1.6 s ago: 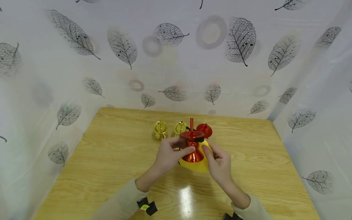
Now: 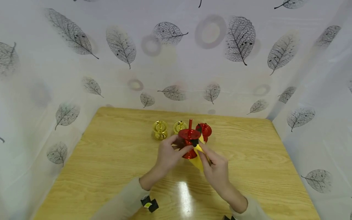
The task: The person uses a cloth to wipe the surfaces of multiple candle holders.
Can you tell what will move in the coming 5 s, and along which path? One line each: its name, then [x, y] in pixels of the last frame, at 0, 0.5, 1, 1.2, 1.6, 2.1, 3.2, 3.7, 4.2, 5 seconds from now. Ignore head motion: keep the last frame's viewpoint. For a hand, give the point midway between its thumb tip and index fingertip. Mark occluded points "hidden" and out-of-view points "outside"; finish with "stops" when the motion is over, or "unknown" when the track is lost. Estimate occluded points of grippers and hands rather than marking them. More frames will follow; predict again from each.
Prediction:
yellow cloth with black trim: [200, 153] [198, 156] [198, 156] [198, 154] [196, 157] [196, 158] [197, 157] [196, 158] stops
left hand: [191, 143] [190, 144] [190, 143] [188, 142] [186, 140] [189, 142] [187, 141] stops

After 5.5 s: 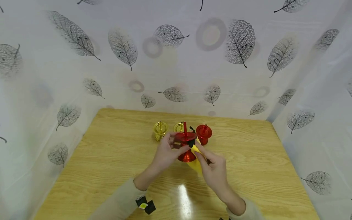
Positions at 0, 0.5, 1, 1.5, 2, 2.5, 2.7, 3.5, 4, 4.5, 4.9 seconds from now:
red candle holder: [186, 146] [188, 148] [186, 147] [188, 149] [186, 147] [188, 148] [189, 148] [186, 146] [165, 138] [147, 134] [141, 131]
yellow cloth with black trim: [197, 156] [198, 159] [196, 159] [193, 162] [197, 158] [195, 160] [195, 160] [198, 161] [212, 158] [218, 160] [222, 161]
left hand: [186, 141] [188, 141] [186, 140] [187, 142] [186, 140] [186, 141] [187, 142] [183, 140] [162, 136] [143, 132] [138, 130]
right hand: [196, 148] [200, 146] [197, 147] [198, 147] [196, 150] [200, 147] [200, 147] [202, 152] [219, 147] [228, 147] [234, 147]

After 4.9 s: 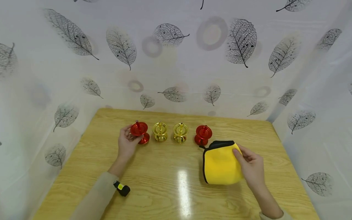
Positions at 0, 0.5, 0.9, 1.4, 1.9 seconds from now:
yellow cloth with black trim: [223, 163] [227, 162] [231, 156] [231, 147] [233, 148]
right hand: [234, 148] [240, 147] [244, 141] [244, 133] [245, 135]

